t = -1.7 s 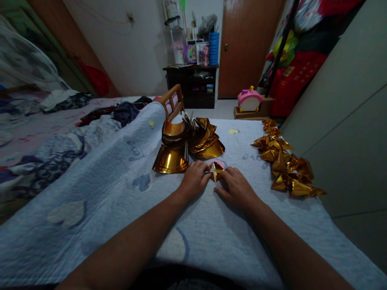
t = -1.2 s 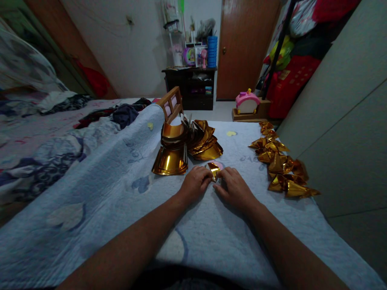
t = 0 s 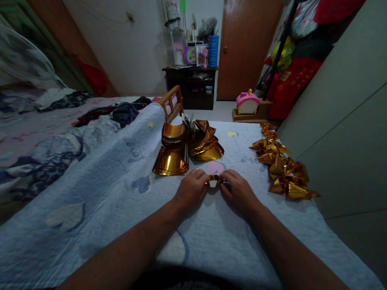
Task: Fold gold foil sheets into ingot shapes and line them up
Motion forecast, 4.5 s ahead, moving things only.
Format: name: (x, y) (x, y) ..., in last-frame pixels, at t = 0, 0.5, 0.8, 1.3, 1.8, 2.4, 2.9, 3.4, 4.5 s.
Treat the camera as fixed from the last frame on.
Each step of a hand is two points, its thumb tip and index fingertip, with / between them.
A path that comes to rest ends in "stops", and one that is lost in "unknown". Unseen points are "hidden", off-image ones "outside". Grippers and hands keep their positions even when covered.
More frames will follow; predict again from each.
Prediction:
left hand: (206, 184)/(209, 186) (206, 182)/(209, 184) (207, 185)/(209, 189) (208, 186)/(210, 186) (210, 187)/(209, 188) (209, 186)/(207, 188) (210, 189)/(209, 189) (210, 184)/(208, 183) (214, 182)/(212, 184)
right hand: (223, 184)/(218, 182) (224, 184)/(219, 182) (221, 185)/(216, 187) (217, 186)/(213, 188) (220, 187)/(215, 187) (217, 185)/(215, 189) (217, 188)/(216, 190) (218, 184)/(218, 187) (220, 181)/(219, 186)

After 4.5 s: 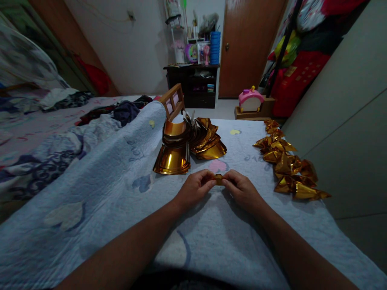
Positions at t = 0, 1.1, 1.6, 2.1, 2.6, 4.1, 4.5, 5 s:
left hand: (216, 182)/(215, 184) (215, 182)/(211, 189) (218, 184)/(212, 192) (219, 187)/(212, 193) (216, 183)/(210, 190) (216, 183)/(217, 179) stops
right hand: (223, 180)/(222, 185) (225, 183)/(230, 190) (221, 188)/(223, 187) (221, 187)/(223, 190) (229, 183)/(234, 188) (221, 189)/(225, 182) (224, 187)/(224, 185) (224, 183)/(225, 185)

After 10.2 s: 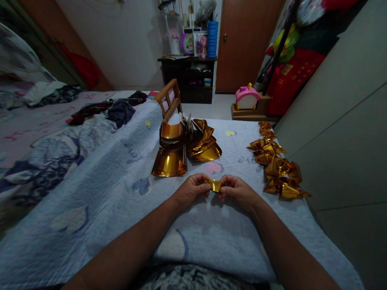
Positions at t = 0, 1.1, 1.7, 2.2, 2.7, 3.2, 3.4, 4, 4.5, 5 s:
small folded gold foil ingot: (215, 185) (216, 187) (215, 187) (215, 186) (217, 181) (218, 183) (220, 183) (260, 162) (284, 150) (270, 159)
left hand: (212, 187)/(211, 184) (211, 186)/(210, 185) (213, 185)/(211, 184) (213, 185)/(209, 181) (211, 190)/(214, 190) (207, 188)/(216, 190) (207, 185)/(216, 178) (205, 186)/(214, 180) (206, 187)/(214, 183) (206, 188)/(214, 185)
right hand: (220, 191)/(221, 188) (221, 188)/(222, 186) (220, 188)/(223, 186) (220, 188)/(223, 186) (224, 181)/(223, 175) (222, 180)/(224, 180) (224, 178)/(226, 179) (259, 160)/(267, 160) (278, 160)/(284, 157) (262, 160)/(265, 158)

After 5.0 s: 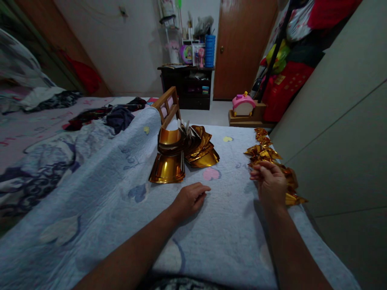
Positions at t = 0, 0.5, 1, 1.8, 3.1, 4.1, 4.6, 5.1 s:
small folded gold foil ingot: (266, 165) (253, 173) (253, 173) (253, 173) hidden hidden hidden hidden
gold foil sheet with white back: (167, 169) (167, 169) (167, 169) (166, 167) (172, 163) (211, 182) (209, 181) (209, 186)
left hand: (204, 195)/(212, 191) (204, 192)/(209, 191) (182, 173)/(184, 164) (183, 174)/(185, 171) (180, 173)/(182, 174) (203, 192)/(205, 193) (207, 193)/(205, 191) (206, 187)/(206, 179)
right hand: (259, 166)/(261, 164) (225, 181)/(222, 180) (233, 178)/(231, 174) (236, 177)/(234, 173) (240, 176)/(239, 172) (229, 194)/(218, 182) (222, 189)/(222, 194) (217, 199)/(216, 195)

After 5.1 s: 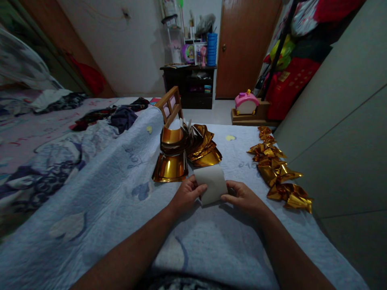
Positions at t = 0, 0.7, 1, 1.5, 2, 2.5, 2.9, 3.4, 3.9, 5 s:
gold foil sheet with white back: (211, 184) (213, 193) (213, 195) (212, 192) (215, 195) (214, 192) (215, 193) stops
left hand: (208, 186)/(209, 178) (206, 187)/(207, 174) (206, 190)/(211, 178) (209, 193)/(211, 179) (202, 189)/(211, 185) (209, 189)/(211, 182) (209, 189)/(211, 181) (210, 190)/(213, 183) (210, 191)/(212, 181) (212, 188)/(206, 192)
right hand: (220, 198)/(219, 194) (226, 193)/(219, 188) (226, 195)/(217, 190) (222, 200)/(218, 203) (224, 192)/(223, 194) (223, 190)/(220, 186) (223, 188)/(222, 182) (224, 189)/(222, 185) (223, 189)/(220, 186) (221, 189)/(222, 189)

